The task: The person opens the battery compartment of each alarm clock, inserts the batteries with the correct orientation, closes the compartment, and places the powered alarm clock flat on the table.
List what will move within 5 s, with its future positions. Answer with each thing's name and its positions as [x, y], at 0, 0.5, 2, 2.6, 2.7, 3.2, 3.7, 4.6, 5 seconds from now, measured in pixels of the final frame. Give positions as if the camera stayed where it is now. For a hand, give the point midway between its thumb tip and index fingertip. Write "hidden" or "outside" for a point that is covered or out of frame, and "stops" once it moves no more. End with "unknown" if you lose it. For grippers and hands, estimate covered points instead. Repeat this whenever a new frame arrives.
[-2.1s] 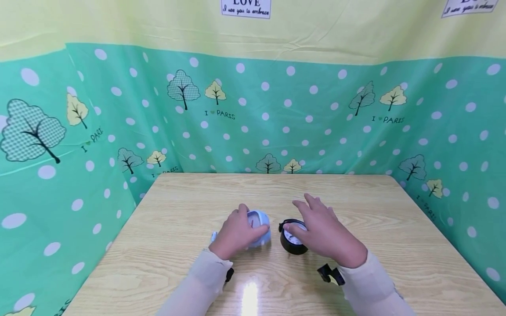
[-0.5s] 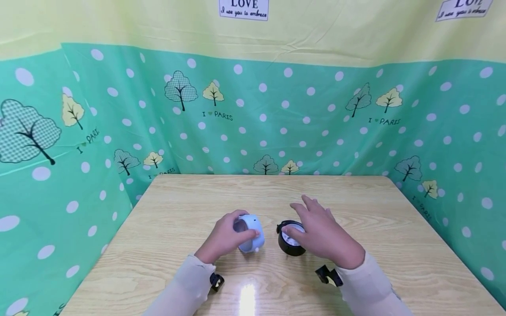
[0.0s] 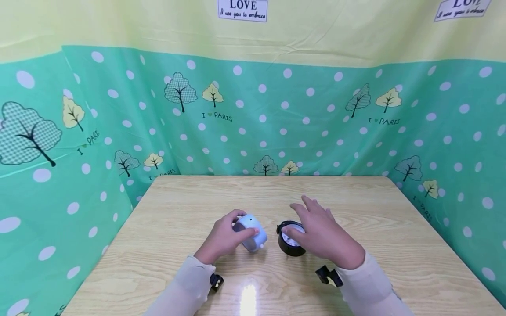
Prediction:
light blue battery cover: hidden hidden [265, 227] [264, 231] [263, 232] [262, 236] stops
left hand: [250, 224] [248, 223] [247, 231] [248, 234] [248, 235] [247, 240] [247, 242] stops

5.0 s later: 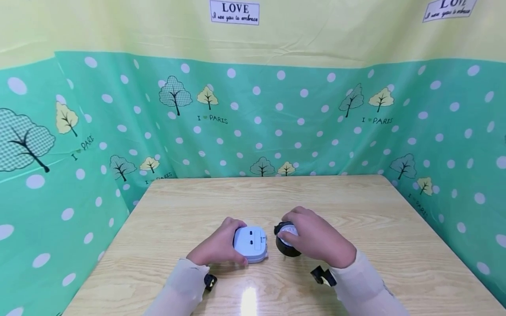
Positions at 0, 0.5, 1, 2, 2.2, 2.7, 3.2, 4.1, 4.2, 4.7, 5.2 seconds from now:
right hand: [278, 230] [275, 236] [270, 240] [261, 245] [260, 244] [259, 246] stops

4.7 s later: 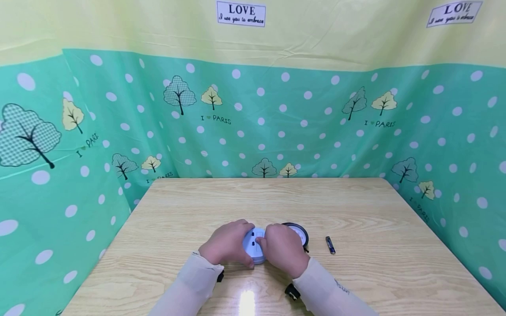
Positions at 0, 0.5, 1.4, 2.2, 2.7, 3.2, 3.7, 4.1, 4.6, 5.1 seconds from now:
light blue battery cover: [259, 246] [259, 246] [260, 246] [259, 246] [260, 244] [260, 244] [261, 243] [263, 244] [267, 245] [271, 250]
right hand: [259, 244] [259, 244] [258, 243] [259, 244] [260, 243] [261, 242] [261, 241] [263, 240] [267, 243] [270, 249]

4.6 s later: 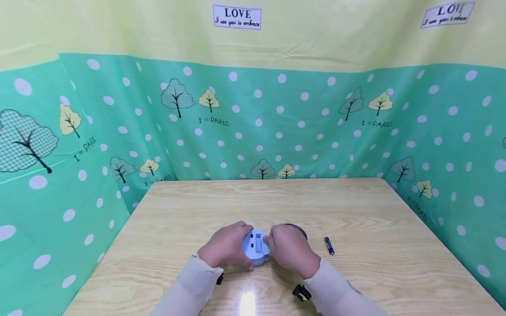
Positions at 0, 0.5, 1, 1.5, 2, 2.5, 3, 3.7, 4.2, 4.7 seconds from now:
light blue battery cover: [266, 247] [269, 251] [269, 256] [270, 258] [270, 262] [272, 266] [272, 269] [273, 274] stops
right hand: [265, 244] [269, 250] [267, 254] [270, 258] [270, 262] [272, 265] [272, 269] [272, 273] stops

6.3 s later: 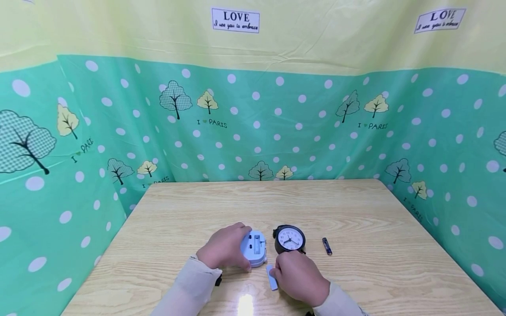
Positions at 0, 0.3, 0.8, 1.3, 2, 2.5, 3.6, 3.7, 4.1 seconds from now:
right hand: [271, 279] [271, 279] [268, 269] [265, 256] [264, 256] [259, 253] [252, 249] stops

